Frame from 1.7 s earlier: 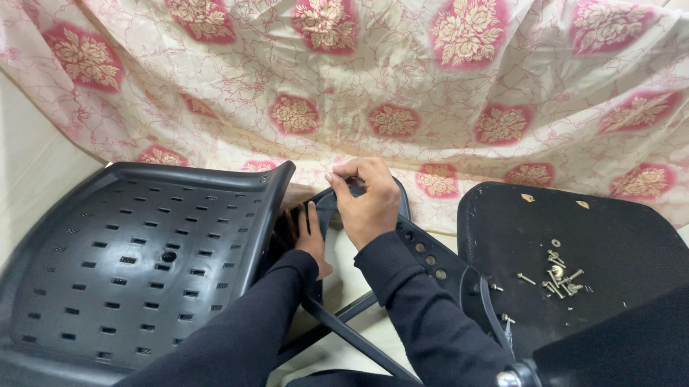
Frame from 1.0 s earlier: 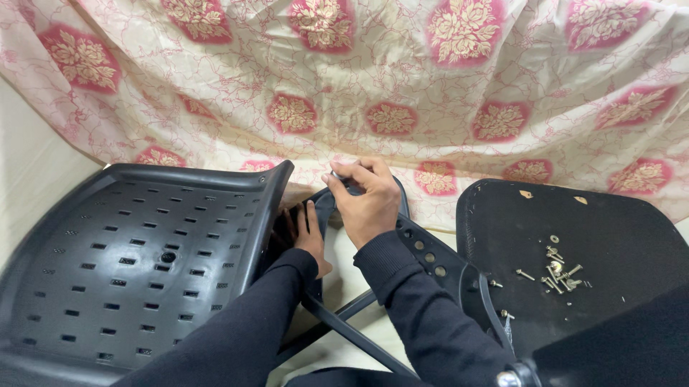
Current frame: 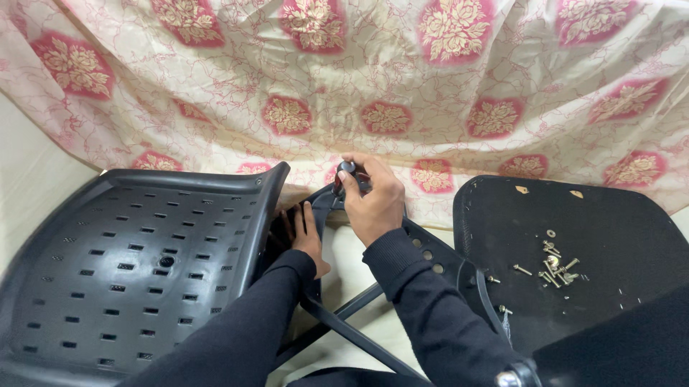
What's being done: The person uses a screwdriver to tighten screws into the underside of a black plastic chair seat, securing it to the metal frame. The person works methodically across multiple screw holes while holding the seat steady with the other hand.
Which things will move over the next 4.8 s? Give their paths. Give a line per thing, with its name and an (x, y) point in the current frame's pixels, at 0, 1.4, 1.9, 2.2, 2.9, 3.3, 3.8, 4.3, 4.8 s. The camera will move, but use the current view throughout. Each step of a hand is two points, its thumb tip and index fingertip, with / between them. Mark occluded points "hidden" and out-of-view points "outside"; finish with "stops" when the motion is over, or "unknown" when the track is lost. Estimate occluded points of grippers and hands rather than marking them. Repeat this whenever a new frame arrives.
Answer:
right hand: (345, 173)/(349, 157) (326, 182)/(334, 175) (329, 181)/(335, 174) (336, 179)/(341, 173) (344, 181)/(350, 168) (341, 179)/(350, 171) (334, 183)/(342, 175) (338, 179)/(340, 169) (329, 184)/(339, 176)

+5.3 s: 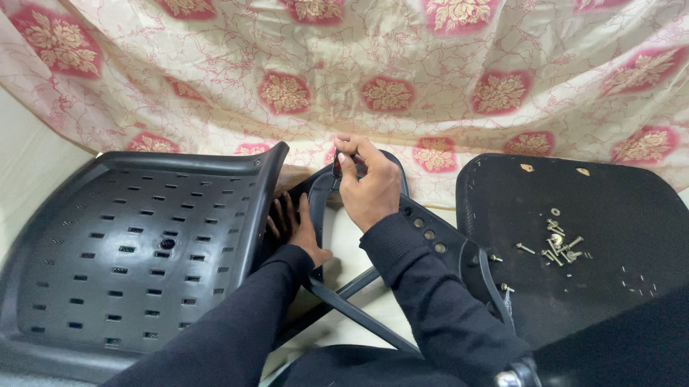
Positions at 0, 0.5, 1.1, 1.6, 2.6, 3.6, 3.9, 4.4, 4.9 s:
red and black screwdriver: (337, 163) (345, 162) (340, 170) (330, 177) (326, 143) (355, 156) (355, 154) (345, 155) (341, 157)
left hand: (331, 256)/(297, 192) (329, 256)/(298, 192) (331, 254)/(297, 192) (337, 201)/(327, 181) (335, 177)/(326, 176) (334, 207)/(312, 172) (326, 224)/(297, 175) stops
right hand: (344, 158)/(339, 146) (342, 156)/(351, 140) (343, 173)/(350, 183) (334, 178)/(330, 174) (313, 150)/(331, 132) (340, 149)/(361, 122) (345, 149)/(358, 138) (344, 154)/(353, 131) (353, 150)/(352, 140)

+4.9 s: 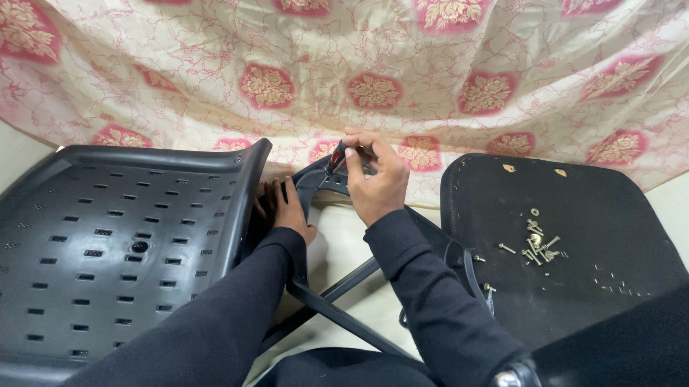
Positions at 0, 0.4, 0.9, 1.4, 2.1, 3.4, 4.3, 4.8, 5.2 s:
red and black screwdriver: (336, 158) (337, 157) (330, 164) (329, 159) (335, 151) (335, 148) (333, 145) (324, 159) (328, 157)
left hand: (314, 229)/(284, 176) (314, 229)/(285, 177) (314, 228)/(285, 176) (315, 230)/(284, 178) (316, 191)/(299, 162) (322, 176)/(317, 176) (320, 183)/(314, 179) (319, 180)/(317, 175) (326, 187)/(315, 169)
right hand: (348, 151)/(348, 141) (340, 152)/(352, 135) (324, 153)/(330, 146) (333, 144)/(332, 131) (339, 146)/(352, 124) (319, 147)/(323, 131) (317, 138)/(330, 114) (305, 149)/(316, 144) (317, 149)/(318, 136)

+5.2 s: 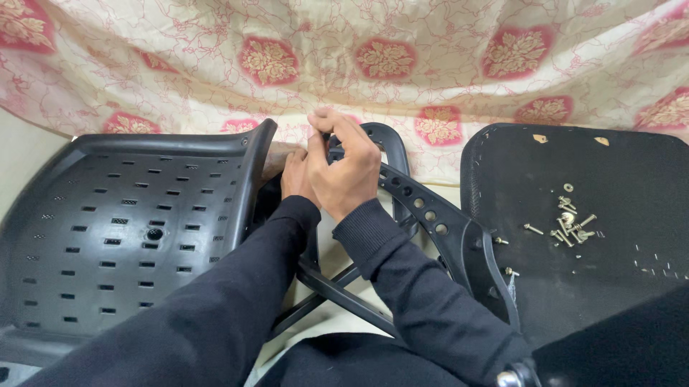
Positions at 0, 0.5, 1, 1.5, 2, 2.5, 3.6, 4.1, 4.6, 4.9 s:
red and black screwdriver: (325, 140) (336, 132) (339, 133) (334, 125) (326, 125) (338, 130) (316, 162) (324, 118) (319, 125) (303, 129)
left hand: (333, 169)/(322, 149) (325, 171)/(322, 165) (330, 170)/(319, 167) (323, 155)/(320, 148) (324, 155)/(313, 159) (325, 163)/(322, 153) (323, 167)/(322, 155) (333, 157)/(319, 154) (328, 165)/(316, 160) (318, 193)/(304, 147)
right hand: (312, 131)/(313, 117) (331, 135)/(335, 114) (331, 130)/(341, 118) (317, 132)/(328, 91) (310, 132)/(313, 90) (311, 129)/(338, 78) (318, 140)/(328, 129) (319, 120)/(333, 102) (310, 122)/(313, 86) (299, 134)/(298, 110)

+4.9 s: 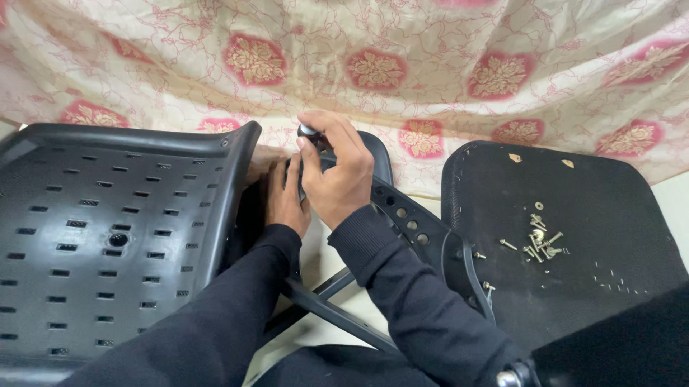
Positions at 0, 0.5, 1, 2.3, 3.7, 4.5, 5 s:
red and black screwdriver: (309, 137) (320, 135) (329, 138) (322, 139) (325, 134) (325, 148) (331, 148)
left hand: (307, 199)/(295, 153) (306, 208)/(302, 156) (307, 205)/(303, 154) (308, 204)/(304, 153) (310, 217)/(278, 163) (313, 222)/(287, 163) (317, 226)/(289, 162)
right hand: (304, 141)/(306, 118) (308, 138)/(314, 124) (317, 137)/(331, 132) (314, 138)/(323, 135) (326, 132)/(336, 114) (330, 130)/(336, 120) (338, 134)/(341, 126)

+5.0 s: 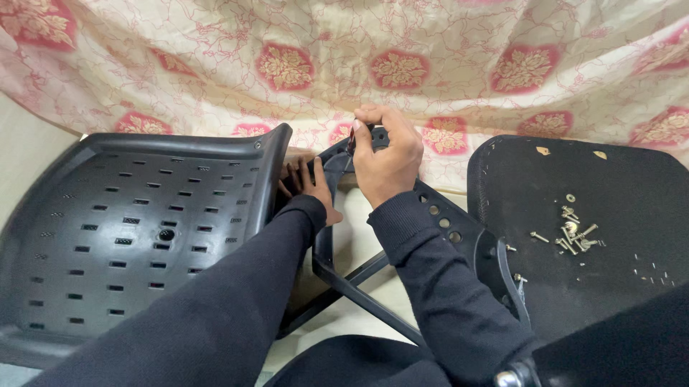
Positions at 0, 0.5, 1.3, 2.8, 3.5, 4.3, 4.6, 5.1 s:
red and black screwdriver: (353, 138) (342, 135) (342, 134) (335, 129) (347, 132) stops
right hand: (360, 124)/(362, 116) (331, 134)/(345, 126) (346, 125)/(351, 116) (337, 137)/(332, 125) (351, 127)/(353, 109) (362, 124)/(364, 110) (345, 128)/(357, 125) (357, 120)/(357, 104)

